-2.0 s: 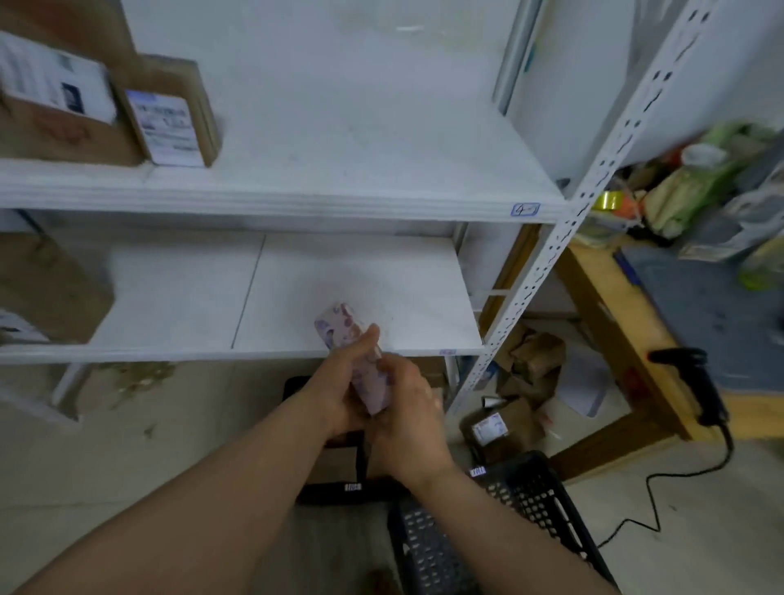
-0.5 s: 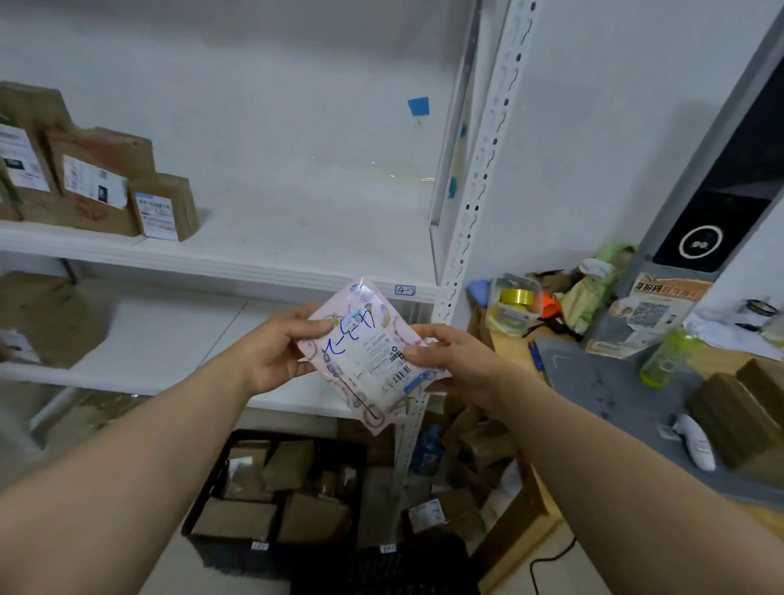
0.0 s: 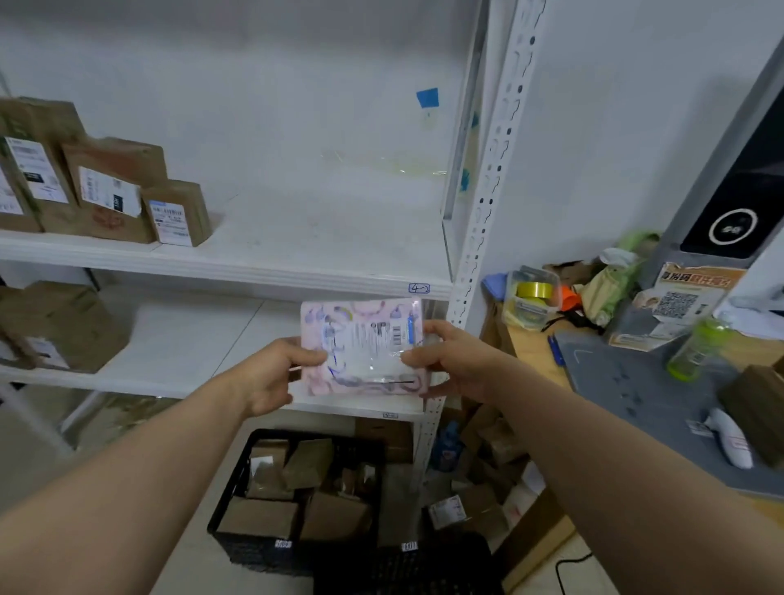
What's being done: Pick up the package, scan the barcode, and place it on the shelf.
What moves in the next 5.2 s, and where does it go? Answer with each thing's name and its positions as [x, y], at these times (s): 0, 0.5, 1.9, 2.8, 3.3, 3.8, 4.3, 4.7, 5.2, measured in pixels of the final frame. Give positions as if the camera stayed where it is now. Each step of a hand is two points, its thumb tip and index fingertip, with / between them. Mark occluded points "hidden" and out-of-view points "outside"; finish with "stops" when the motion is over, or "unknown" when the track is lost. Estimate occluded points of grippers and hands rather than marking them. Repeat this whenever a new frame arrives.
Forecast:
pink patterned package: [363, 347] [416, 403] [434, 440] [413, 446] [484, 455] [491, 453] [449, 443] [241, 417] outside
black corded barcode scanner: hidden hidden [537, 433] [524, 427] [588, 430] [580, 433] [575, 420] hidden hidden
left hand: [334, 359]/[335, 349] [394, 421]/[392, 388] [443, 453]/[435, 440] [425, 461]/[408, 447] [491, 466]/[470, 449] [499, 462]/[474, 445] [447, 456]/[429, 432] [208, 439]/[223, 405] outside
right hand: [403, 363]/[404, 337] [435, 374]/[434, 341] [516, 455]/[510, 441] [493, 442]/[491, 441] [576, 447]/[578, 443] [569, 445]/[588, 436] [480, 424]/[477, 396] [262, 404]/[266, 363] [7, 371]/[21, 338]

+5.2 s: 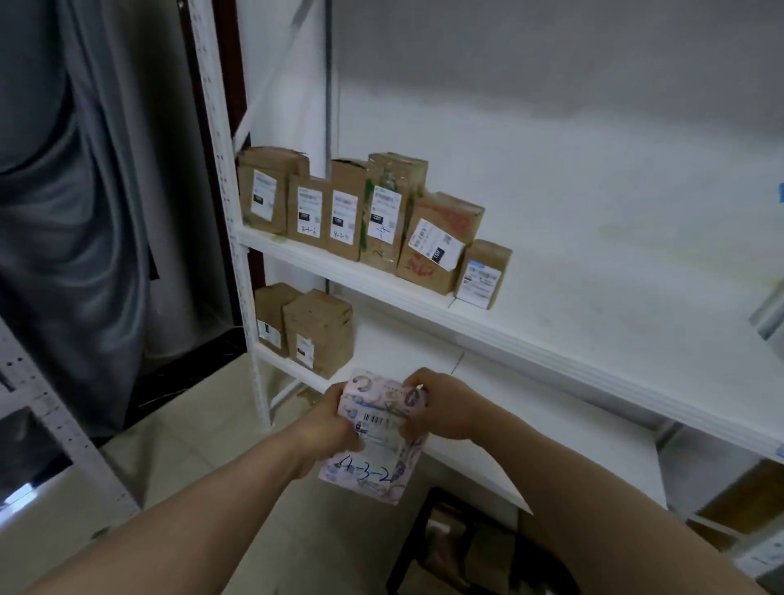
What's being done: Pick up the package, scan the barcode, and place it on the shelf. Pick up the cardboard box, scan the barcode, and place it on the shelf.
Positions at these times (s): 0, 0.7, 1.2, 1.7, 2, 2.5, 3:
pink patterned package: [375, 436] [366, 372] [359, 361] [346, 365] stops
left hand: [357, 449]/[359, 397] [322, 358]/[324, 346] [315, 353]/[317, 342] [312, 360]/[311, 358] [314, 356]/[313, 354] [340, 359]/[337, 355] [348, 458]/[348, 452]
right hand: [405, 431]/[405, 393] [370, 359]/[388, 344] [366, 355]/[378, 341] [358, 360]/[363, 349] [354, 364]/[365, 345] [378, 366]/[387, 347] [492, 501]/[498, 505]

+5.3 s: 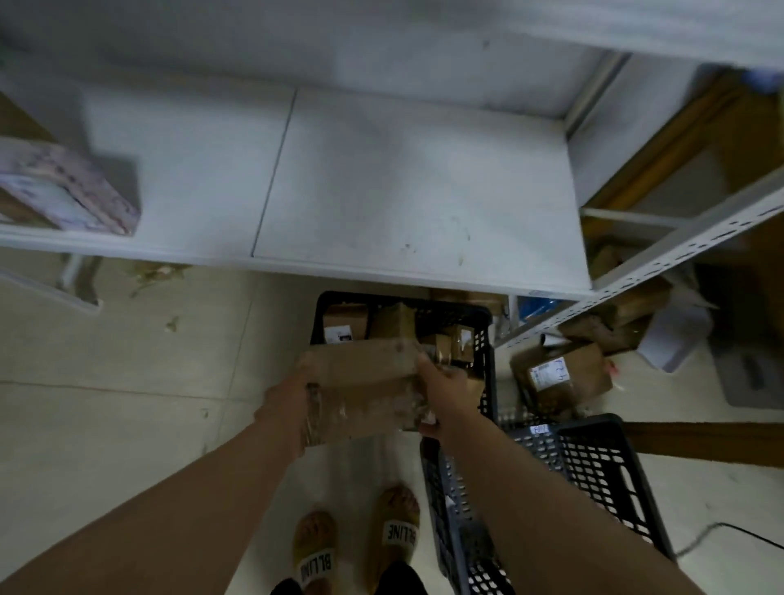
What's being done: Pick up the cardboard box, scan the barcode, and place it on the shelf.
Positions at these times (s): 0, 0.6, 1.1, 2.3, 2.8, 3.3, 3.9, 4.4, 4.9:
brown cardboard box marked 3-1-13: [364, 390] [460, 346] [740, 455] outside outside outside outside outside outside
left hand: [313, 350]/[312, 383] [394, 360]/[402, 364] outside unknown
right hand: [417, 360]/[428, 372] [581, 393]/[568, 388] outside unknown

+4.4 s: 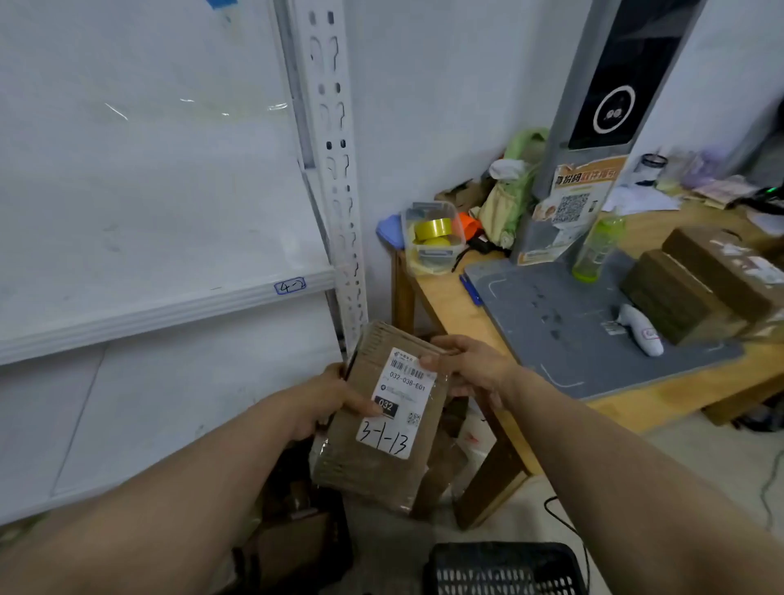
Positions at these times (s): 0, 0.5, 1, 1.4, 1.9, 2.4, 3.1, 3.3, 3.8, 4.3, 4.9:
brown cardboard box marked 3-1-13: [383, 416] [405, 404] [355, 413] [357, 412] [362, 417] [414, 419] [402, 426] [371, 428] [174, 538] outside outside
black corded barcode scanner: hidden [503, 382] [461, 372] [458, 371] [471, 371] [515, 375] [512, 374] [512, 374] [512, 374] hidden hidden
left hand: [382, 423]/[365, 379] [410, 405]/[367, 377] [378, 410]/[324, 395] [383, 411]/[326, 398] [386, 417]/[331, 402] [429, 420]/[398, 407] [411, 430]/[385, 414] [371, 439]/[344, 419] outside/[104, 547] outside outside
right hand: [419, 368]/[430, 349] [488, 387]/[516, 388] [445, 382]/[444, 373] [438, 382]/[439, 377] [454, 382]/[455, 376] [521, 388]/[520, 387] [437, 352]/[444, 357] [386, 364]/[394, 369] [115, 503]/[144, 420] outside outside

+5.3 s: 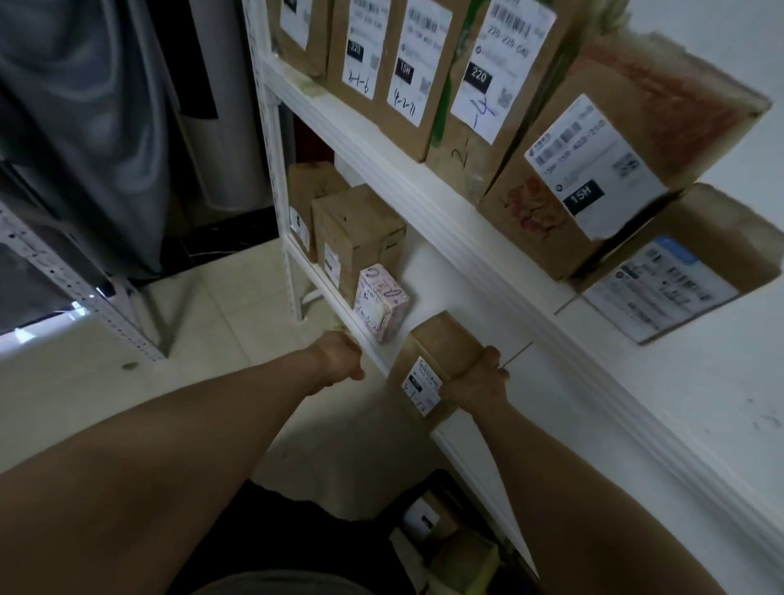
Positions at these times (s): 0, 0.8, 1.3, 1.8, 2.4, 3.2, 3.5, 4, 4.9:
brown cardboard box marked 3-1-13: [436, 367] [424, 334] stops
small box wrapped in yellowish tape: [466, 563] [466, 563] [466, 563] [466, 563] [466, 563] [466, 563] [466, 563] [465, 573] outside
left hand: [361, 372]/[357, 360] [340, 345]/[338, 337] [349, 356]/[346, 343] [374, 442]/[379, 432] outside outside outside outside outside
right hand: [443, 395]/[487, 357] [427, 351]/[468, 314] [436, 366]/[485, 322] [503, 516]/[519, 512] outside outside outside [467, 587]/outside outside

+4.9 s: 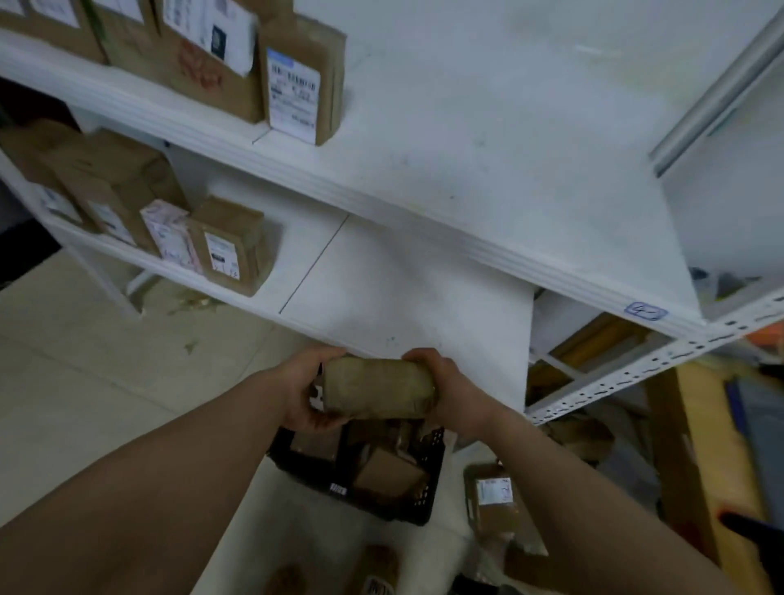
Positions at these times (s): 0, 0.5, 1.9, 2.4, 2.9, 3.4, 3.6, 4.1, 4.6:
small box wrapped in yellowish tape: [375, 388] [433, 384] [647, 476] [660, 474] [647, 469] [638, 466] [638, 465] [643, 471] [668, 489]
black corded barcode scanner: [760, 537] [760, 537] hidden outside outside outside outside outside outside
left hand: [357, 351]/[355, 384] [395, 413]/[412, 383] [674, 503]/[642, 434] [695, 503]/[646, 444] [681, 501]/[632, 448] [679, 499]/[629, 448] [678, 499]/[630, 449] [684, 507]/[633, 453] [707, 526]/[644, 458]
right hand: [425, 423]/[405, 361] [498, 368]/[502, 347] [709, 469]/[699, 424] outside [779, 575]/[766, 548] outside/[780, 525] outside/[777, 526] outside/[781, 531] [765, 557]/[769, 556]

